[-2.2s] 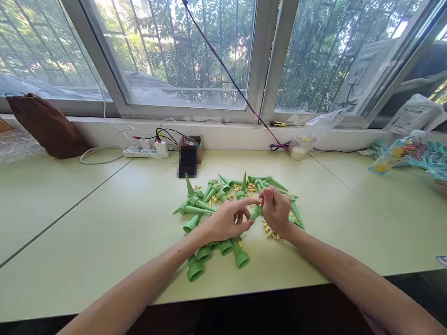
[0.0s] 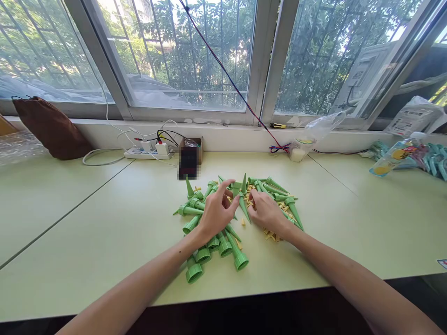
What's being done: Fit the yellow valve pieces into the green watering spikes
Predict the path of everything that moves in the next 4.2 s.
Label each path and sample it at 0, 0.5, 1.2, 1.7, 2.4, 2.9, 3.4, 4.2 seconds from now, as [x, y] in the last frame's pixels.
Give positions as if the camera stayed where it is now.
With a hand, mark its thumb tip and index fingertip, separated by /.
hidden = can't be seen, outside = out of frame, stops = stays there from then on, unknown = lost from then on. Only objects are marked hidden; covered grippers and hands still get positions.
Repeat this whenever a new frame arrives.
left hand: [238, 197]/[237, 183] [238, 196]/[237, 182] [240, 201]/[237, 189] [241, 202]/[239, 194] stops
right hand: [254, 206]/[251, 204] [251, 198]/[250, 203] [245, 196]/[244, 197] [245, 198]/[243, 199] [244, 199]/[242, 201] [244, 198]/[243, 201] [245, 197]/[245, 200] [243, 198]/[244, 203]

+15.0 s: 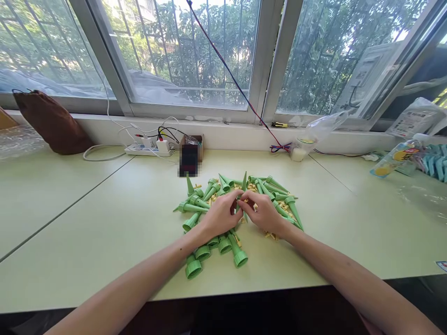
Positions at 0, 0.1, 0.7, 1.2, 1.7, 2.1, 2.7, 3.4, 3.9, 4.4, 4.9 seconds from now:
right hand: [240, 202]/[242, 207] [240, 203]/[242, 207] [241, 200]/[242, 204] [243, 197]/[246, 198] [241, 199]/[249, 201] [243, 198]/[248, 202] [243, 198]/[245, 204] stops

